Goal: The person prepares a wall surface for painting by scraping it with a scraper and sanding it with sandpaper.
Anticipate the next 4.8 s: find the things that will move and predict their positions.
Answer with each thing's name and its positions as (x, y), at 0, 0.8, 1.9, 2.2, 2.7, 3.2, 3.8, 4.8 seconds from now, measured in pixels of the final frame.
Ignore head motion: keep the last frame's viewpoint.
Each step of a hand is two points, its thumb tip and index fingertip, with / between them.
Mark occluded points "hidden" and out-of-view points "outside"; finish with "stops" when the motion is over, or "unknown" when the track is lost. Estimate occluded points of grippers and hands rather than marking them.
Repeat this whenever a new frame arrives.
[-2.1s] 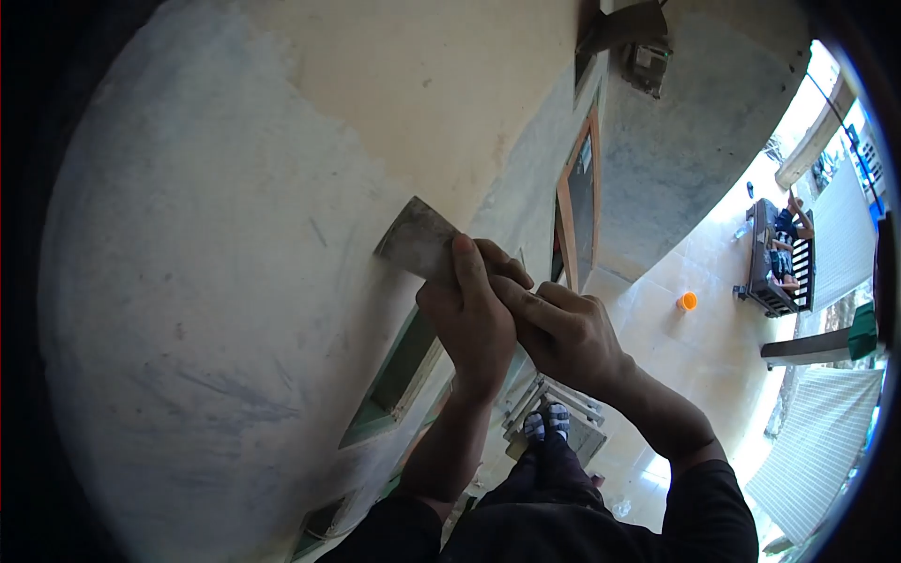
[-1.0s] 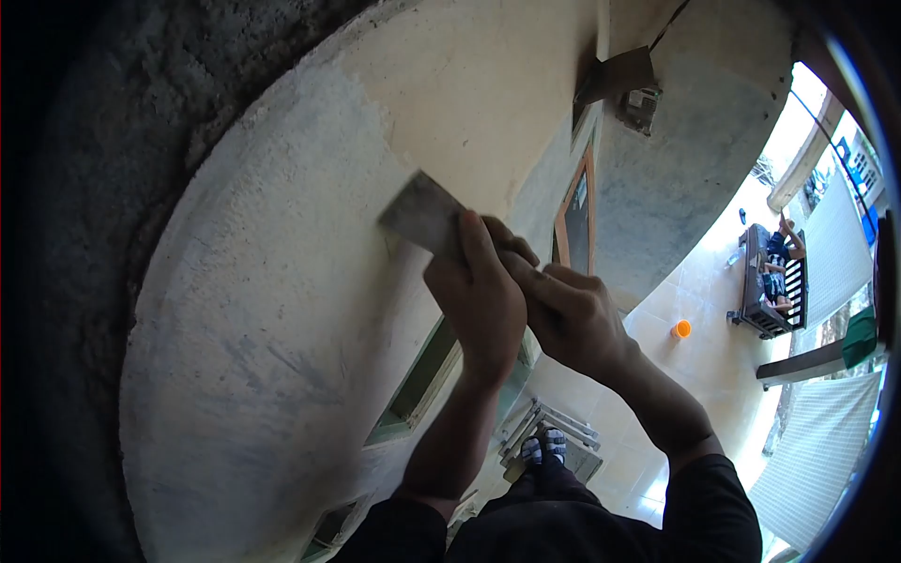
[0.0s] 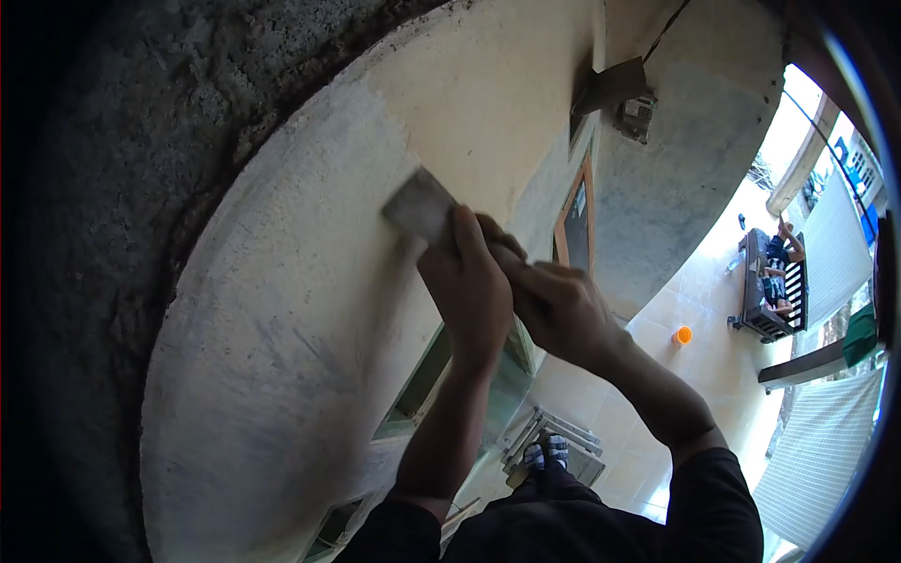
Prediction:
metal scraper with red and black handle: (442, 222) (414, 178) (478, 427) (401, 528) outside outside (347, 540) (390, 561)
folded sheet of sandpaper: hidden hidden (525, 420) (478, 470) (483, 381) (452, 459) (438, 480) (407, 535)
left hand: (465, 206)/(500, 241) (450, 152)/(492, 189) (511, 427)/(517, 432) (421, 512)/(433, 514) outside (359, 560)/(358, 554) (352, 528)/(329, 527) (413, 562)/(408, 551)
right hand: (509, 295)/(491, 252) (511, 263)/(486, 208) (525, 441)/(520, 403) (488, 494)/(464, 463) (467, 401)/(458, 393) (443, 469)/(445, 473) (435, 489)/(436, 489) outside/(396, 558)

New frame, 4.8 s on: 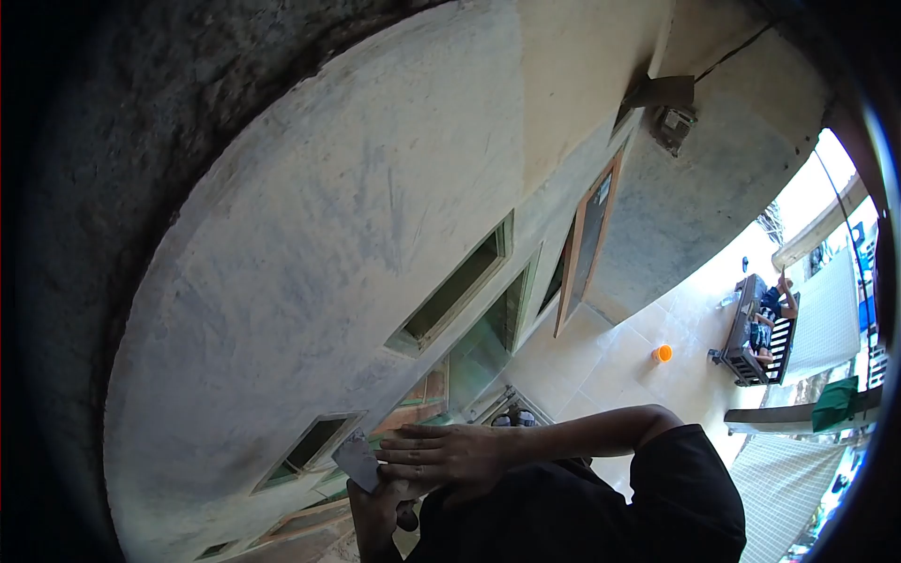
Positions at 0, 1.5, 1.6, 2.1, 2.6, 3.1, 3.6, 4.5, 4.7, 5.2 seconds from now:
metal scraper with red and black handle: (373, 476) (177, 504) (174, 502) (168, 482) (165, 487) (160, 548) (323, 488) (334, 445) stops
folded sheet of sandpaper: (401, 445) (454, 267) (470, 244) (481, 233) (417, 306) (465, 208) (455, 223) (437, 249) (463, 238) (471, 245)
left hand: (398, 480)/(393, 468) (162, 559)/(148, 524) (153, 547)/(138, 521) (152, 482)/(141, 508) (153, 542)/(145, 520) outside/(154, 552) (334, 476)/(330, 479) (329, 422)/(319, 415) stops
right hand: (443, 509)/(386, 468) (417, 285)/(466, 247) (443, 255)/(482, 221) (449, 259)/(467, 227) (400, 330)/(405, 294) (436, 230)/(473, 181) unknown

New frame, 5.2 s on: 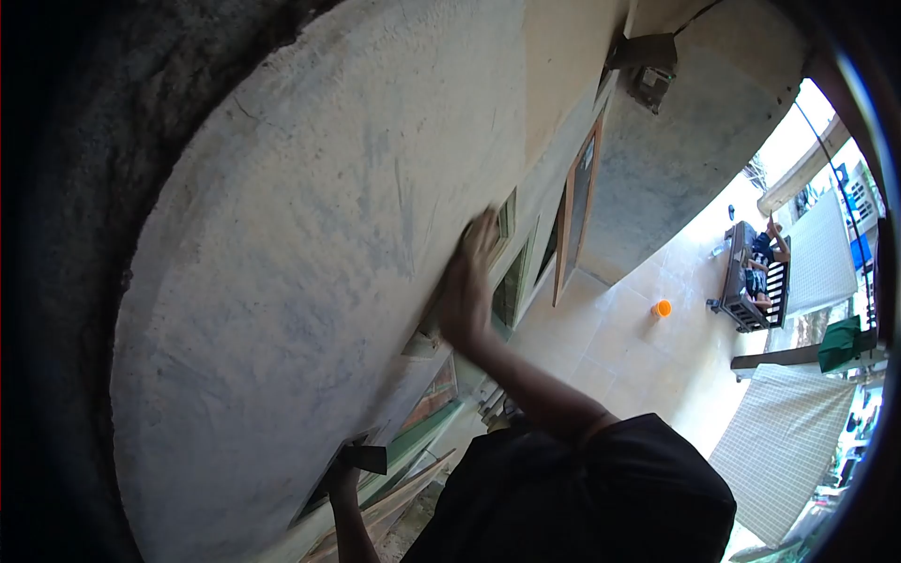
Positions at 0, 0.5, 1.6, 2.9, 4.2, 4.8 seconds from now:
folded sheet of sandpaper: (480, 239) (488, 230) (456, 280) (457, 168) (441, 45) (406, 178)
right hand: (450, 264)/(471, 215) (462, 247)/(490, 206) (435, 307)/(435, 273) (437, 204)/(418, 153) (393, 102)/(366, 21) (398, 225)/(353, 182)

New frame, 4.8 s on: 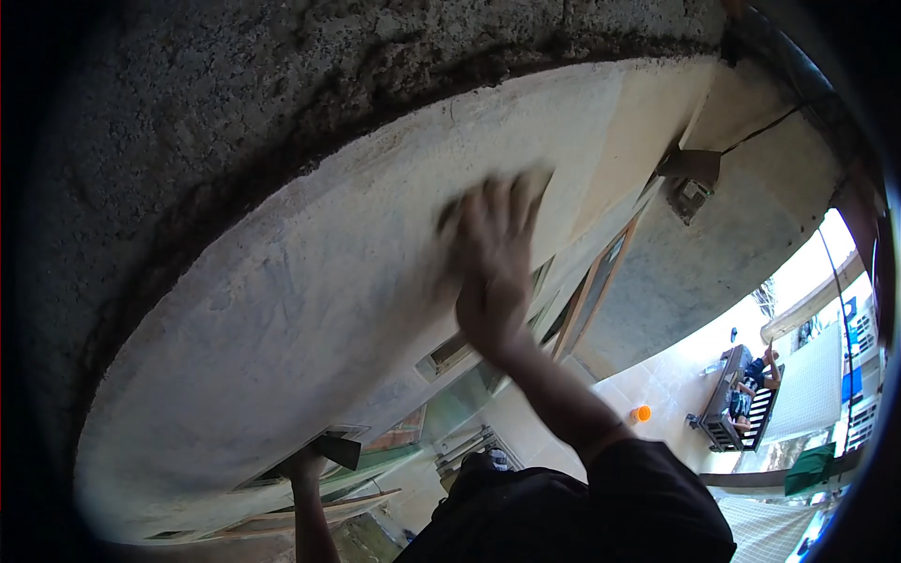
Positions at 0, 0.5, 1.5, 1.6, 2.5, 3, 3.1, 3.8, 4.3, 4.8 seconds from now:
folded sheet of sandpaper: (503, 208) (568, 157) (463, 311) (419, 358) (498, 281) (515, 266) (553, 177) (518, 259) (506, 280) (538, 221)
right hand: (481, 242)/(466, 196) (542, 180)/(552, 130) (438, 323)/(434, 290) (413, 383)/(398, 361) (448, 322)/(479, 269) (479, 290)/(512, 243) (507, 217)/(551, 152) (488, 282)/(524, 229) (474, 295)/(517, 238) (494, 240)/(540, 185)

